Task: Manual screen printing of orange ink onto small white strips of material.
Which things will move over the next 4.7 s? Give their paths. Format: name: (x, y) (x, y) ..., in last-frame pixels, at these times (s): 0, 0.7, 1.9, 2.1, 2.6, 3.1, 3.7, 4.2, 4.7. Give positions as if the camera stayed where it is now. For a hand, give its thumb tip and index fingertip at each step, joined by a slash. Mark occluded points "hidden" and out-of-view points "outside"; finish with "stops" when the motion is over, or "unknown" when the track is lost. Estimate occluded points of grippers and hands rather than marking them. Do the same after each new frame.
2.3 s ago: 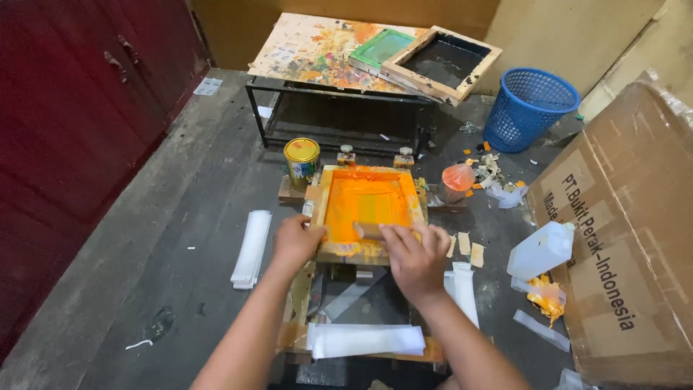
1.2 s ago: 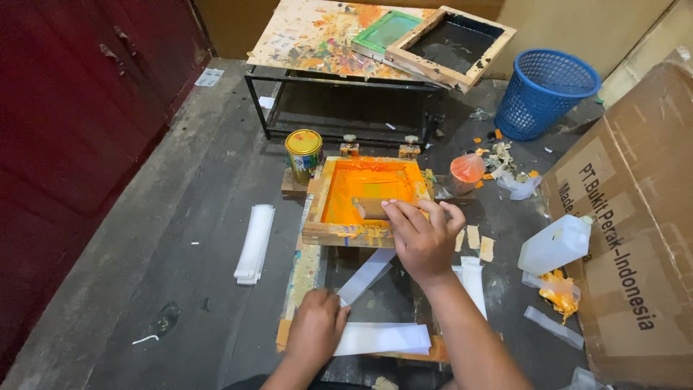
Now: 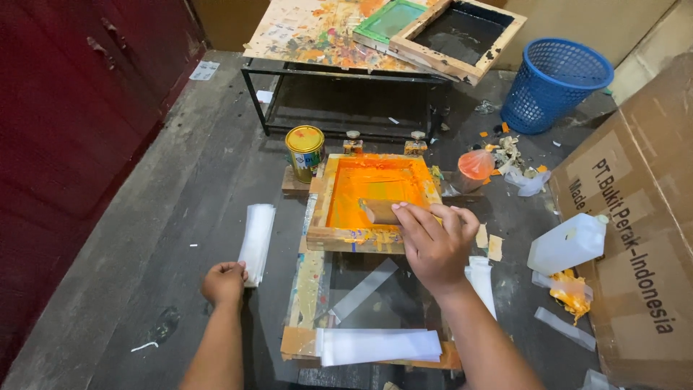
wooden screen frame with orange ink: (374, 199) (376, 201) (383, 203) (384, 202) (382, 202) (381, 202) (383, 203) (382, 203) (381, 211)
small wooden squeegee: (386, 212) (385, 212) (391, 213) (391, 212) (389, 211) (389, 211) (390, 212) (390, 212) (388, 232)
thin white strip: (379, 346) (379, 346) (362, 289) (366, 285) (376, 267) (375, 263) (376, 267) (376, 267) (380, 277)
left hand: (241, 265)/(238, 267) (304, 300)/(308, 302) (367, 336)/(353, 331) (385, 351)/(363, 315) (408, 311)/(377, 272) (407, 309)/(377, 270) (407, 315)/(380, 275) (407, 316)/(380, 276) (343, 256)/(330, 245)
right hand: (399, 220)/(396, 212) (400, 218)/(399, 205) (406, 218)/(402, 205) (408, 218)/(401, 206) (405, 220)/(401, 205) (405, 219)/(401, 206) (407, 219)/(402, 206) (405, 219)/(401, 206) (404, 241)/(400, 227)

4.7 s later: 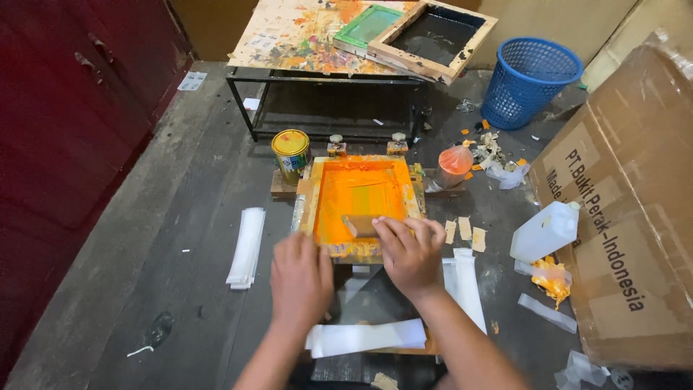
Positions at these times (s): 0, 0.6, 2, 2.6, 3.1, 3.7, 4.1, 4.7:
wooden screen frame with orange ink: (360, 207) (358, 225) stops
small wooden squeegee: (367, 226) (365, 259) (364, 192) (363, 247) (359, 203) (360, 227) (359, 253) (359, 183)
right hand: (383, 235)/(377, 221) (381, 263)/(371, 257) (373, 197)/(361, 190) (369, 257)/(365, 254) (361, 202)/(362, 205) (369, 236)/(361, 232) (363, 255)/(360, 253) (365, 185)/(363, 185)

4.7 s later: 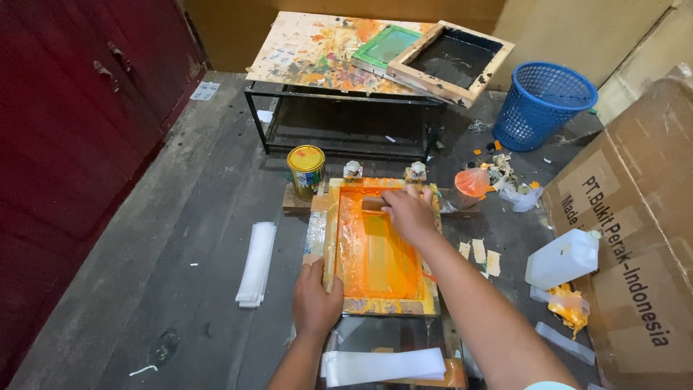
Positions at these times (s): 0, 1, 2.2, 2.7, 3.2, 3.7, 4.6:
small wooden squeegee: (380, 205) (380, 262) (381, 273) (380, 219) (379, 231) (379, 276) (383, 220)
right hand: (386, 207)/(384, 208) (383, 256)/(379, 258) (389, 275)/(384, 267) (386, 214)/(383, 218) (384, 243)/(378, 237) (386, 275)/(381, 271) (387, 227)/(381, 220)

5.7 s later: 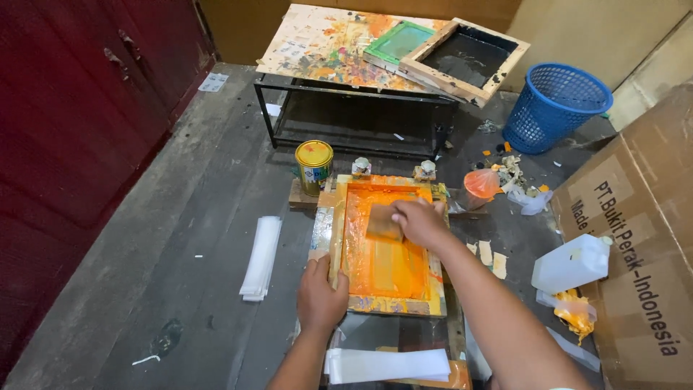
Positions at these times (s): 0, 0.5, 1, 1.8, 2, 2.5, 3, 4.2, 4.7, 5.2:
small wooden squeegee: (387, 221) (388, 219) (388, 272) (389, 204) (389, 207) (389, 251) (384, 260) (386, 271) (391, 200) (388, 253)
right hand: (395, 213)/(387, 215) (393, 229)/(386, 223) (400, 277)/(391, 264) (392, 206)/(392, 202) (394, 209)/(392, 209) (398, 259)/(391, 256) (386, 261)/(387, 254) (392, 274)/(392, 268) (396, 200)/(396, 202) (397, 265)/(393, 259)

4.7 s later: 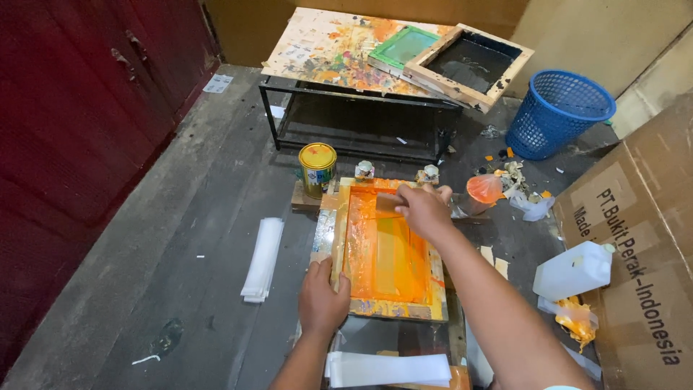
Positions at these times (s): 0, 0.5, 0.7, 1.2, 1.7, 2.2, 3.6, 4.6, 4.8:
small wooden squeegee: (394, 204) (391, 257) (389, 280) (386, 243) (391, 232) (387, 270) (391, 267) (392, 257) (389, 279)
right hand: (399, 204)/(399, 206) (399, 269)/(395, 262) (404, 286)/(396, 281) (391, 242)/(387, 236) (396, 239)/(395, 240) (391, 270)/(391, 266) (396, 266)/(396, 263) (401, 269)/(399, 268) (402, 287)/(397, 281)

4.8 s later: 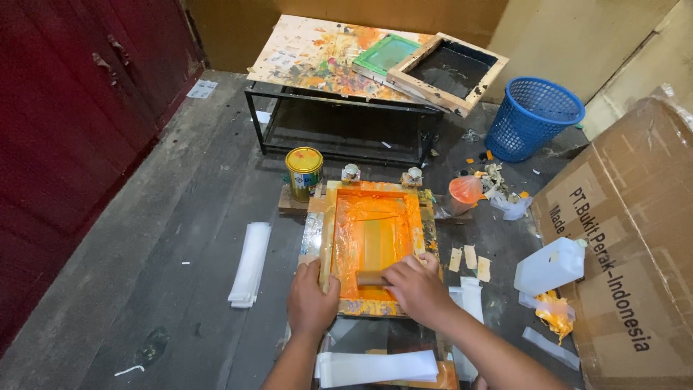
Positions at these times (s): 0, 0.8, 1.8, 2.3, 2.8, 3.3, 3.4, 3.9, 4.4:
small wooden squeegee: (376, 278) (378, 207) (376, 245) (378, 224) (375, 280) (376, 231) (379, 210) (376, 264) (383, 277)
right hand: (388, 286)/(384, 280) (385, 210)/(383, 208) (382, 237)/(378, 236) (384, 230)/(378, 228) (386, 285)/(381, 277) (385, 224)/(379, 223) (388, 210)/(383, 210) (398, 277)/(377, 267) (400, 284)/(383, 275)

